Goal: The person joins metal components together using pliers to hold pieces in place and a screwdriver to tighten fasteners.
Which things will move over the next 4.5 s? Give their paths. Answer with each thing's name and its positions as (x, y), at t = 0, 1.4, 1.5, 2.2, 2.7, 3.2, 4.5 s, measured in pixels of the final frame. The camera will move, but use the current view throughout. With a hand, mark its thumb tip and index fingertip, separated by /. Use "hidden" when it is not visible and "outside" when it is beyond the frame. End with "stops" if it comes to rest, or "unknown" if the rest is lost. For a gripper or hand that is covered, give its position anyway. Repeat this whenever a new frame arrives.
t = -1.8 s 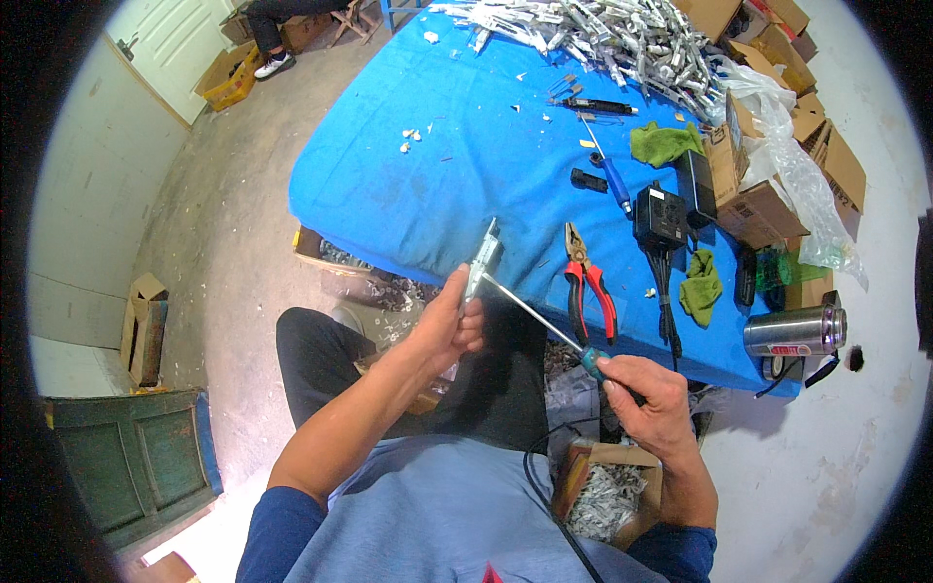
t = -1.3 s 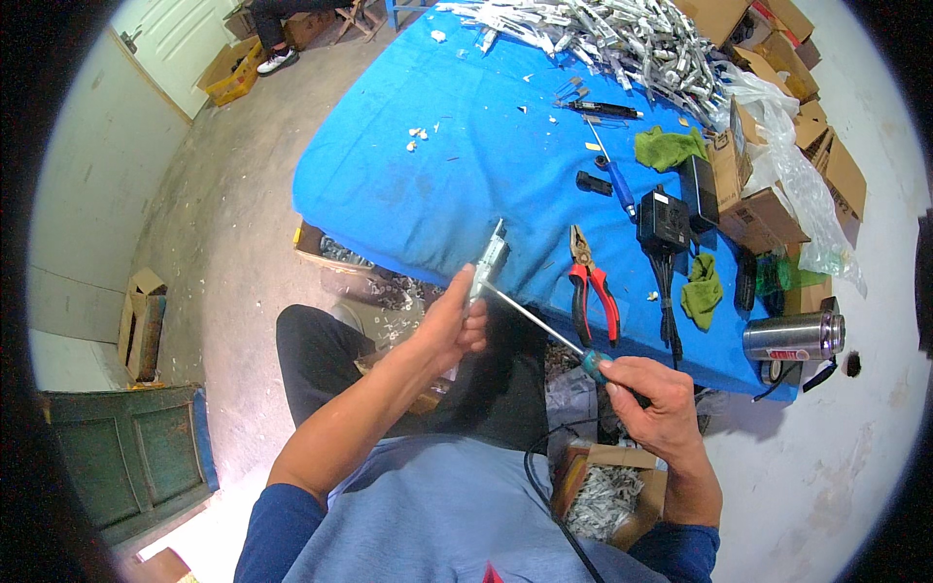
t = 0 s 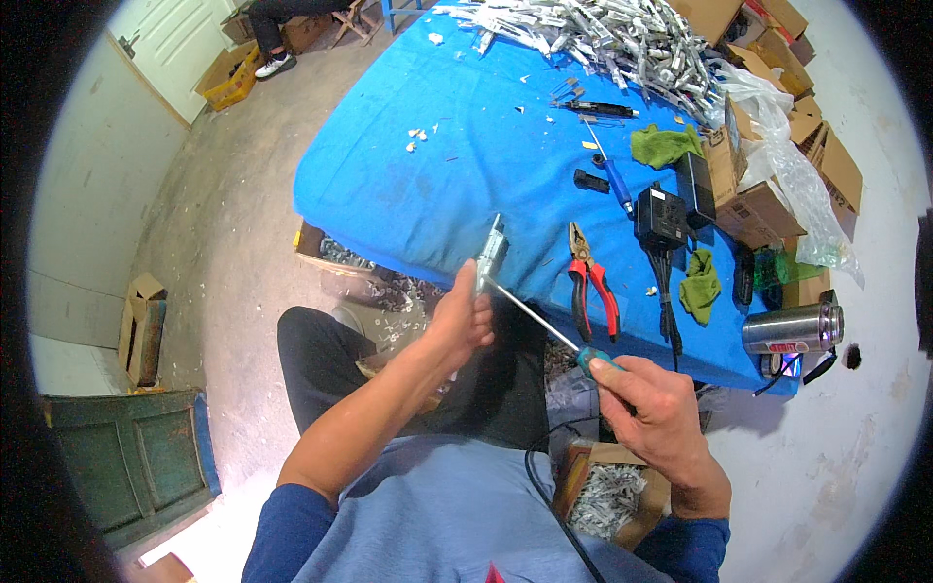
right hand: (606, 394)/(600, 364) (597, 381)/(593, 360) (595, 384)/(591, 363) (589, 380)/(582, 358) (586, 374)/(582, 353) (603, 377)/(597, 355) (591, 388)/(586, 367)

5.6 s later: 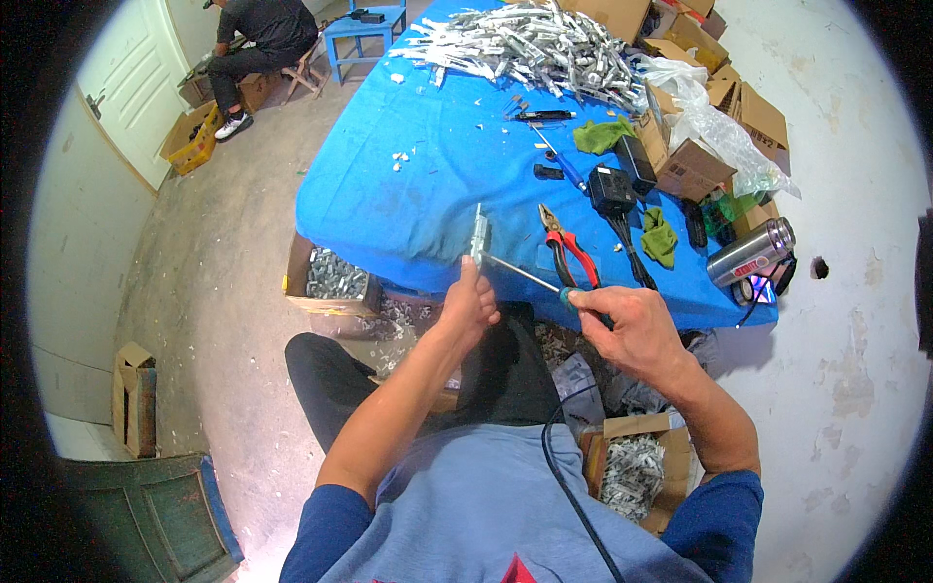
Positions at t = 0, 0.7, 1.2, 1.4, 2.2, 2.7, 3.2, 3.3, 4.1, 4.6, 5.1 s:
long silver metal component: (478, 248) (475, 245) (482, 247) (479, 247) (493, 260) (497, 257) stops
teal-handled screwdriver: (553, 289) (547, 277) (554, 279) (537, 280) (572, 280) (566, 279) (582, 293) (581, 291) stops
left hand: (465, 254)/(473, 292) (463, 251)/(473, 288) (467, 253)/(474, 290) (468, 254)/(476, 290) (471, 257)/(475, 292) (479, 256)/(481, 292) (483, 260)/(488, 297) (484, 260)/(489, 297) (491, 262)/(489, 302) (491, 263)/(485, 304) (497, 263)/(496, 305)
right hand: (586, 313)/(578, 300) (580, 303)/(571, 287) (591, 300)/(581, 288) (573, 295)/(564, 283) (606, 303)/(598, 289) (603, 301)/(594, 286) (614, 321)/(612, 305) (615, 321)/(613, 306) (618, 317)/(615, 302) (619, 314)/(616, 299) (621, 309)/(617, 292)

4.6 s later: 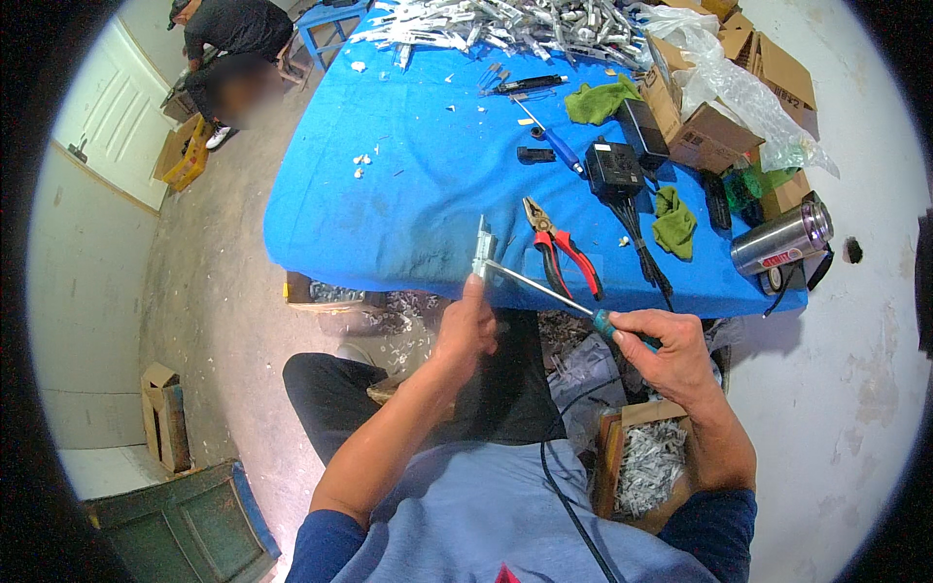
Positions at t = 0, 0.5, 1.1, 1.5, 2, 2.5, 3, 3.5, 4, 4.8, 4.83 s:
right hand: (621, 337)/(617, 318) (624, 329)/(619, 308) (629, 312)/(623, 296) (624, 319)/(620, 300) (616, 315)/(612, 290) (623, 328)/(616, 304) (630, 322)/(622, 302) stops

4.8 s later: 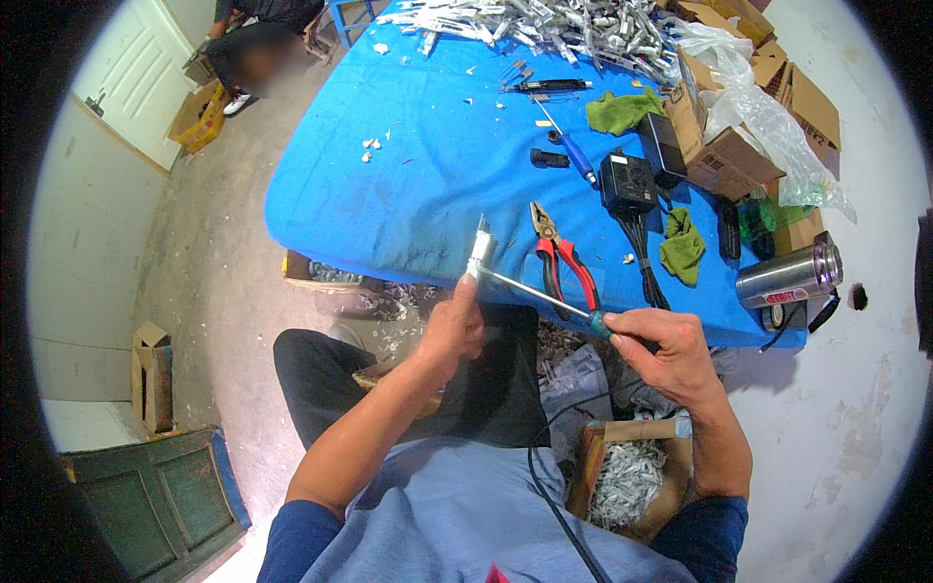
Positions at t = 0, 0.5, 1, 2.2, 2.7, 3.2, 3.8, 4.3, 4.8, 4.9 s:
long silver metal component: (478, 258) (480, 259) hidden (479, 256) (488, 258) (477, 255) (458, 282) (469, 328) (464, 333) (459, 330)
teal-handled screwdriver: (573, 310) (575, 307) (577, 307) (572, 301) (591, 259) (568, 268) (508, 218) (510, 227) (495, 234) (496, 237)
right hand: (620, 341)/(613, 322) (623, 339)/(616, 318) (627, 339)/(620, 319) (618, 330)/(611, 310) (630, 300)/(627, 279) (601, 301)/(606, 276) (493, 267)/(497, 263) (494, 287)/(488, 266) (481, 293)/(475, 275) (478, 292)/(476, 277)

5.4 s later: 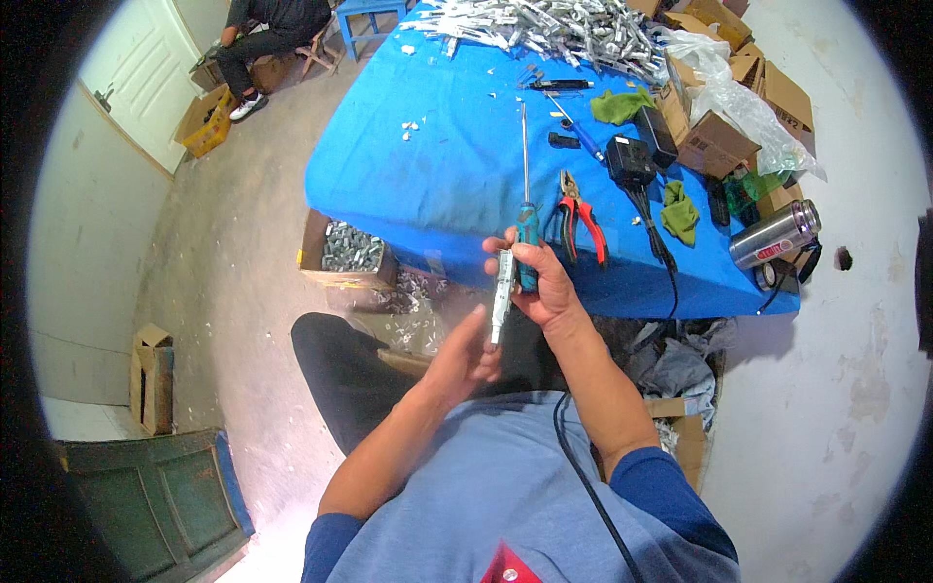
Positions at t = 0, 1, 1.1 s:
long silver metal component: (501, 294) (503, 314) (503, 314)
teal-handled screwdriver: (526, 200) (502, 214) (501, 213)
left hand: (477, 304)/(490, 345) (491, 307)/(518, 326) (491, 308)/(517, 327)
right hand: (519, 249)/(509, 237) (507, 264)/(492, 253) (506, 264)/(491, 254)

